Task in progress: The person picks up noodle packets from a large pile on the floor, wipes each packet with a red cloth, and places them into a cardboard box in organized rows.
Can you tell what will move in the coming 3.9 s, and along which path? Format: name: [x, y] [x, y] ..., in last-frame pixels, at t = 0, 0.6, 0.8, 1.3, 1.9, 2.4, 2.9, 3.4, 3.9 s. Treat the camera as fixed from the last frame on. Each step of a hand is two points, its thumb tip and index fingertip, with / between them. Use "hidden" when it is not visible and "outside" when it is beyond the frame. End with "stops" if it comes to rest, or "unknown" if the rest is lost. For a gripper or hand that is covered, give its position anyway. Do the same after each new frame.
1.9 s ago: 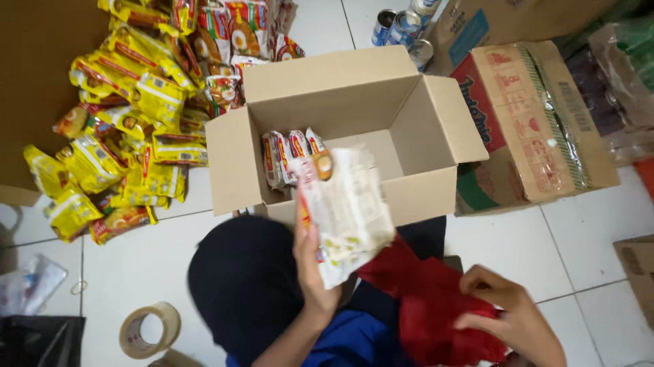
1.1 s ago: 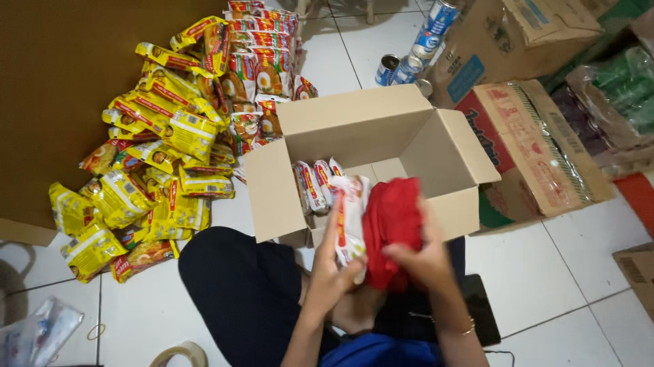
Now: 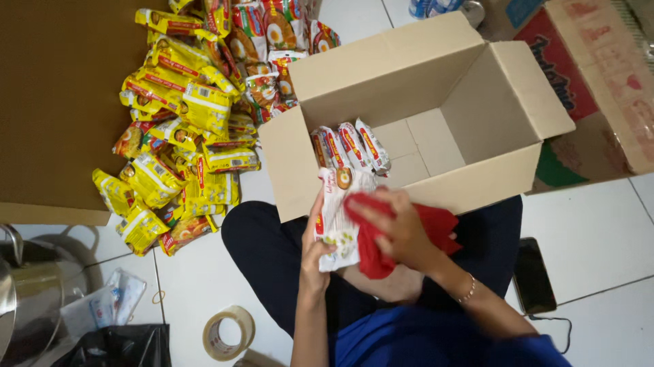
red cloth: [393, 236] [410, 270] [396, 264] [375, 259] [376, 246] [369, 303] [381, 283] stops
white and red noodle packet: [342, 217] [352, 216] [357, 210] [344, 234] [337, 243] [318, 228] [419, 175] [403, 139] [388, 144]
left hand: [332, 256]/[321, 194] [328, 233]/[316, 201] [352, 245]/[332, 200] [330, 257]/[346, 229] [316, 254]/[334, 242] [290, 246]/[305, 229] [343, 235]/[340, 204] [308, 230]/[312, 211] [304, 226]/[310, 208]
right hand: [376, 239]/[357, 214] [359, 230]/[368, 208] [374, 233]/[379, 216] [384, 234]/[384, 218] [384, 232]/[381, 220] [389, 301]/[369, 283] [409, 209]/[427, 194] [390, 156]/[409, 139] [398, 166]/[395, 143]

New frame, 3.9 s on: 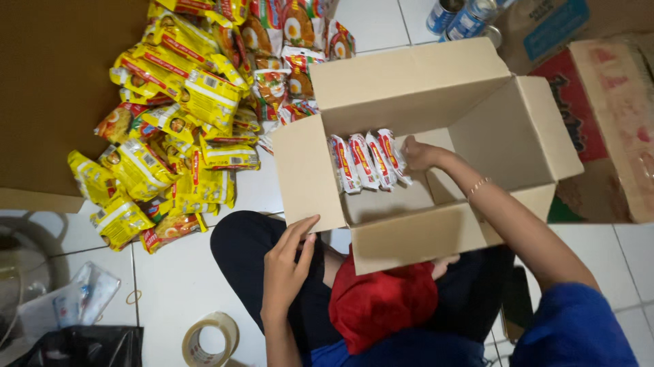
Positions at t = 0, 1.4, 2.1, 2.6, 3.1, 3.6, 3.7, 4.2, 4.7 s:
red cloth: [382, 304] [379, 292] [402, 278] [401, 247] [384, 255] [387, 258] [371, 273] [411, 258] [406, 281]
white and red noodle packet: hidden [288, 112] [269, 207] [363, 264] [365, 261] [366, 268] [370, 259] [360, 251] [364, 249]
left hand: [311, 242]/[318, 223] [279, 112]/[286, 118] [281, 260]/[238, 219] [362, 305]/[348, 239] [361, 295]/[362, 240] [375, 311]/[372, 252] [369, 307]/[359, 250] [351, 291]/[344, 251] [337, 256]/[337, 240]
right hand: [401, 181]/[400, 157] [420, 331]/[408, 311] [418, 307]/[433, 255] [420, 250]/[410, 236] [406, 256]/[392, 235] [402, 257]/[397, 244] [386, 273]/[387, 257] [426, 254]/[428, 232] [435, 288]/[416, 254]

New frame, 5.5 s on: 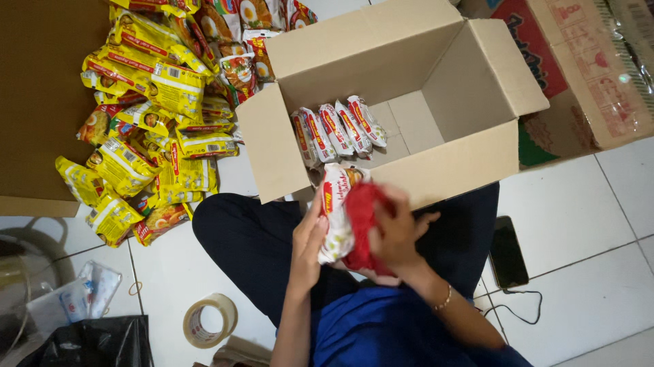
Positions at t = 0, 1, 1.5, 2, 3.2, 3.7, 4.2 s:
red cloth: [366, 226] [363, 265] [367, 273] stops
white and red noodle packet: [339, 212] [320, 206] [375, 164] [400, 107] [386, 118] [387, 113] [376, 120]
white and red noodle packet: hidden hidden [223, 133] [223, 133] [248, 128] [251, 122] [267, 116]
left hand: [325, 225]/[324, 191] [299, 226]/[285, 195] [352, 234]/[372, 182] [221, 183]/[234, 175] [248, 130]/[244, 155] [268, 121]/[258, 125] [280, 115]/[257, 120]
right hand: [377, 223]/[390, 192] [352, 305]/[339, 278] [380, 209]/[398, 181] [409, 117]/[410, 101] [403, 116]/[401, 98] [381, 126]/[373, 110] [365, 135]/[356, 125]

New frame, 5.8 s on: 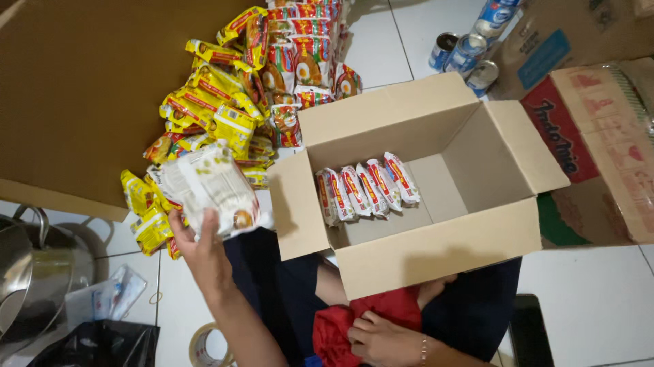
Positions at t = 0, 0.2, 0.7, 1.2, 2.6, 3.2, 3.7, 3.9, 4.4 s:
red cloth: [358, 324] [367, 336] [407, 292] [390, 304] [401, 263] [407, 268] [398, 281] [408, 268] [414, 301]
white and red noodle packet: [209, 192] [256, 224] [361, 229] [394, 250] [384, 228] [387, 230] [390, 232] [385, 235] [396, 268]
left hand: [211, 217]/[179, 210] [239, 241]/[217, 205] [341, 235]/[343, 212] [371, 244]/[377, 220] [368, 250]/[374, 220] [361, 250]/[368, 222] [364, 255]/[378, 226] [357, 259]/[362, 231] [360, 270]/[362, 242]
right hand: [351, 361]/[355, 356] outside/[385, 364] [448, 247]/[422, 255] [414, 256]/[416, 232] [405, 230]/[399, 213] [417, 232]/[415, 218] [415, 262]/[413, 248] [419, 243]/[415, 227] [417, 271]/[414, 259]

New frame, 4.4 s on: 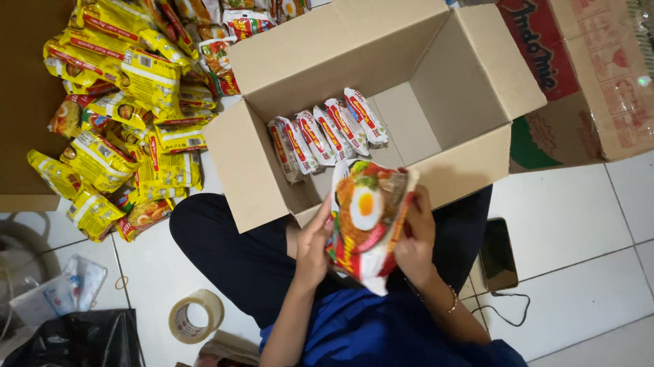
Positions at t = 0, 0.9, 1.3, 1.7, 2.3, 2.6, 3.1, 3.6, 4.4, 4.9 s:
red cloth: [388, 260] [383, 202] [382, 212] [357, 232] [351, 247] [378, 227] [365, 275] [372, 263] stops
white and red noodle packet: [368, 221] [365, 227] [342, 212] [338, 200] [341, 195] [343, 211] [316, 204] [402, 194] [395, 102] [393, 106]
left hand: [330, 227]/[329, 197] [332, 254]/[327, 216] [333, 234]/[317, 194] [322, 217]/[313, 180] [312, 217]/[311, 181] [317, 224]/[315, 190] [284, 219]/[270, 192] [352, 214]/[346, 169] [342, 183]/[341, 170] [339, 180]/[335, 178]
right hand: [391, 222]/[386, 209] [377, 217]/[375, 193] [373, 210]/[388, 178] [360, 231]/[355, 215] [348, 258]/[338, 247] [381, 208]/[375, 194] [372, 297]/[350, 276] [417, 217]/[423, 187] [382, 122]/[394, 103] [385, 133]/[384, 104]

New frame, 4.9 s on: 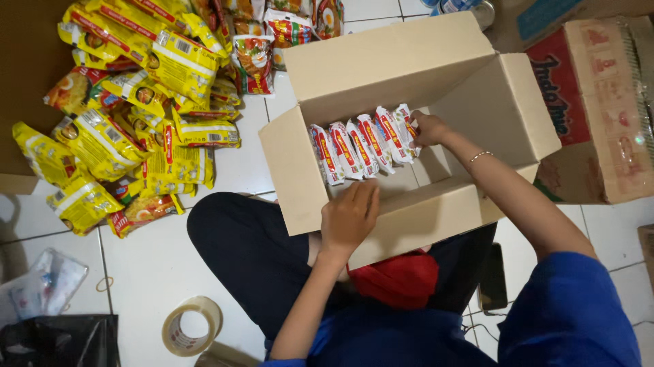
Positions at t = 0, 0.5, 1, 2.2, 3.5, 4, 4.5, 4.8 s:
red cloth: [396, 280] [396, 280] [396, 280] [396, 280] [501, 303] [557, 245] [422, 239] [428, 234]
open plain cardboard box: [407, 135] [407, 135] [437, 122] [426, 122] stops
white and red noodle packet: [407, 128] [406, 128] [422, 125] stops
white and red noodle packet: [253, 64] [253, 64] [253, 64] [245, 58] [282, 207] [407, 188] [410, 190] [400, 200]
left hand: [378, 196]/[373, 193] [362, 194]/[365, 183] [342, 155]/[316, 121] [248, 65]/[249, 61] [376, 309]/[350, 314] [393, 201]/[380, 205] [368, 205]/[379, 170] [387, 229]/[385, 173]
right hand: [404, 154]/[404, 126] [405, 142]/[418, 128] [441, 207]/[455, 188] [428, 202]/[454, 188] [555, 366]/[549, 345] outside/[593, 213] [428, 241]/[416, 222] [442, 222]/[430, 206]

